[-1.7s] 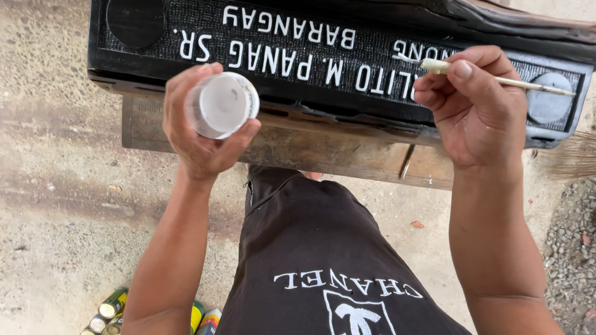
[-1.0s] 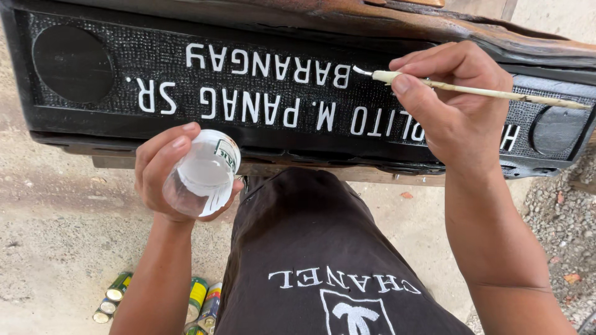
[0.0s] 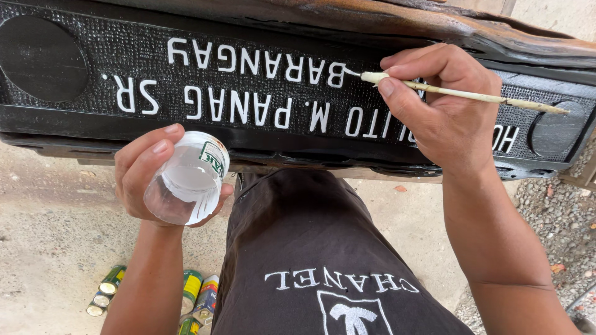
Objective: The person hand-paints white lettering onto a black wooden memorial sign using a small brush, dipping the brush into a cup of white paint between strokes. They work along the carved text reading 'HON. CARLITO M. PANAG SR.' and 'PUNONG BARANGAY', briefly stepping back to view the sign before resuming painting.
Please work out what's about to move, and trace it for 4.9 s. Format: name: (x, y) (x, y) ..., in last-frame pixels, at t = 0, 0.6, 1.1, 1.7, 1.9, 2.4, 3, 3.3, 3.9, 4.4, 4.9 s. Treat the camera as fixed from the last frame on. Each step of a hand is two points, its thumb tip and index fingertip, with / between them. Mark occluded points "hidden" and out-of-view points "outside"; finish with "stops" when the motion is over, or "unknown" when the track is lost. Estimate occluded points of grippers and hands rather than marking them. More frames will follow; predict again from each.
clear plastic cup of white paint: (187, 179) (188, 178) (188, 178) (188, 178) (189, 177) (188, 178) (190, 177) (189, 177) (188, 178) (189, 177) (202, 194)
thin cream-handled paintbrush: (458, 93) (457, 94) (459, 93) (455, 95) (455, 100) (457, 98) (461, 95) (454, 99) (454, 104) (455, 102) (504, 142)
left hand: (233, 180)/(174, 147) (234, 180)/(171, 146) (233, 180)/(170, 146) (234, 180)/(172, 146) (235, 180)/(173, 146) (235, 179)/(171, 145) (234, 182)/(173, 146) (234, 183)/(172, 147) (233, 181)/(173, 147) (232, 179)/(172, 147) (247, 194)/(183, 156)
right hand: (387, 78)/(397, 73) (385, 79)/(397, 76) (388, 78)/(401, 75) (383, 78)/(398, 75) (381, 82)/(395, 82) (380, 83)/(396, 83) (388, 82)/(400, 79) (384, 82)/(397, 82) (380, 88)/(393, 87) (380, 89)/(394, 89) (437, 129)/(449, 126)

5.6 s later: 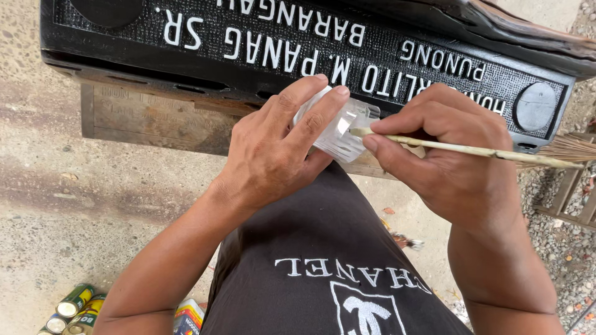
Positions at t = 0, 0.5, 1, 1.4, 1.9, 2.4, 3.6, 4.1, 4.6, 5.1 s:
clear plastic cup of white paint: (337, 125) (337, 127) (343, 125) (328, 133) (312, 136) stops
thin cream-handled paintbrush: (466, 150) (485, 142) (508, 147) (513, 121) (465, 33) (458, 37) (457, 38) (462, 39) (463, 39) (498, 29)
left hand: (337, 139)/(342, 90) (336, 141)/(339, 91) (349, 141)/(346, 85) (337, 145)/(325, 93) (324, 150)/(314, 102) stops
right hand: (369, 139)/(384, 127) (411, 139)/(417, 128) (449, 143)/(450, 141) (460, 120)/(458, 123) (403, 30)/(409, 26) (393, 39)/(402, 32) (391, 40)/(401, 34) (396, 39)/(406, 35) (398, 39)/(407, 35) (439, 21)/(447, 19)

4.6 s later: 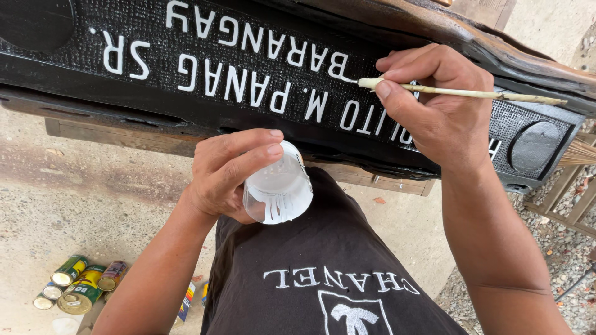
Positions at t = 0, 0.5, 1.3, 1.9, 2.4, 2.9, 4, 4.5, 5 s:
clear plastic cup of white paint: (278, 183) (278, 182) (280, 226) (214, 285) (225, 283) (240, 282) (312, 185) stops
thin cream-handled paintbrush: (455, 92) (494, 94) outside outside outside outside (557, 149) (514, 112) outside
left hand: (295, 193)/(278, 152) (294, 194)/(278, 148) (282, 229)/(278, 213) (228, 279)/(203, 288) (239, 280)/(217, 284) (248, 281)/(231, 280) (338, 189)/(318, 158) (325, 191)/(312, 154) (323, 190)/(305, 154)
right hand: (381, 80)/(393, 77) (427, 73)/(438, 69) (327, 288)/(343, 287) (227, 307)/(240, 300) (271, 333)/(284, 321) outside/(325, 334) (512, 133)/(511, 134) (449, 90)/(460, 84) outside

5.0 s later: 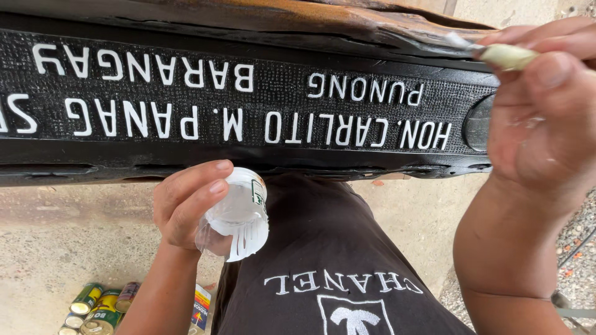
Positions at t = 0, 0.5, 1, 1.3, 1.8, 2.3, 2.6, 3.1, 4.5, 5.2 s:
clear plastic cup of white paint: (234, 213) (234, 213) (239, 212) (240, 211) (241, 211) (241, 212) (241, 212) (241, 211) (240, 210) (299, 228)
thin cream-handled paintbrush: (521, 59) (437, 101) (427, 104) (425, 104) (425, 107) (425, 107) (425, 108) (427, 106) (486, 129) (430, 262)
left hand: (255, 213)/(222, 182) (253, 223)/(224, 181) (254, 225)/(229, 181) (257, 222)/(229, 181) (263, 218)/(231, 181) (263, 214)/(230, 182) (263, 214)/(230, 181) (261, 222)/(230, 182) (260, 205)/(228, 175) (306, 227)/(290, 218)
right hand: (545, 60)/(534, 54) (362, 88)/(374, 79) (354, 88)/(368, 82) (354, 90)/(366, 87) (351, 89)/(364, 84) (352, 89)/(365, 86) (352, 90)/(362, 87) (353, 92)/(367, 88) (446, 117)/(457, 110) (335, 242)/(344, 229)

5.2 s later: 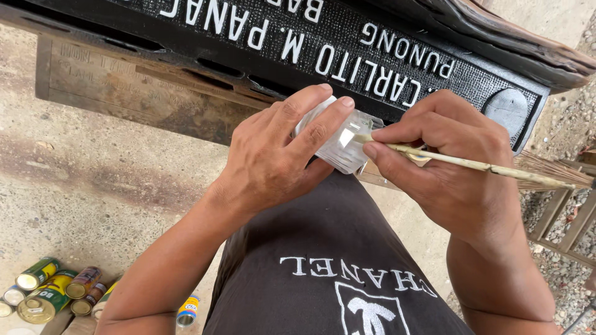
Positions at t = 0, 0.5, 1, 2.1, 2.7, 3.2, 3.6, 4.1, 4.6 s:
clear plastic cup of white paint: (337, 134) (334, 139) (342, 132) (320, 127) stops
thin cream-handled paintbrush: (460, 162) (485, 161) (504, 159) (472, 42) (467, 45) (464, 50) (471, 45) (467, 48) (468, 50)
left hand: (337, 149)/(340, 104) (336, 152)/(336, 103) (338, 147)/(342, 94) (328, 144)/(322, 96) stops
right hand: (370, 147)/(381, 135) (419, 154)/(424, 145) (446, 155)/(447, 152) (411, 29)/(421, 24) (408, 32)/(419, 25) (403, 35)/(415, 34) (411, 30)/(423, 27) (410, 33)/(421, 29) (413, 36)/(424, 33)

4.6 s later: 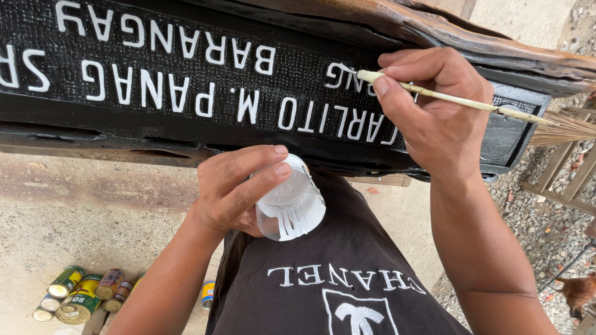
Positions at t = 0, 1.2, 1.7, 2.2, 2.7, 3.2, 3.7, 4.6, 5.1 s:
clear plastic cup of white paint: (290, 198) (311, 191) (321, 211) (328, 222) (327, 211) (310, 204) stops
thin cream-handled paintbrush: (449, 98) (484, 261) (446, 247) (465, 260) (496, 244) (476, 127) (455, 104) (453, 106) (452, 109)
left hand: (306, 216)/(287, 170) (327, 194)/(300, 159) (325, 213)/(319, 197) (328, 222)/(323, 210) (333, 215)/(324, 191) (320, 213)/(311, 175) (319, 216)/(307, 173) (320, 222)/(309, 176) (317, 221)/(309, 176)
right hand: (384, 80)/(397, 75) (421, 239)/(444, 231) (351, 222)/(364, 211) (375, 231)/(386, 225) (440, 230)/(438, 230) (418, 105)/(429, 102) (389, 84)/(404, 82) (385, 83)/(400, 81) (380, 87)/(395, 91)

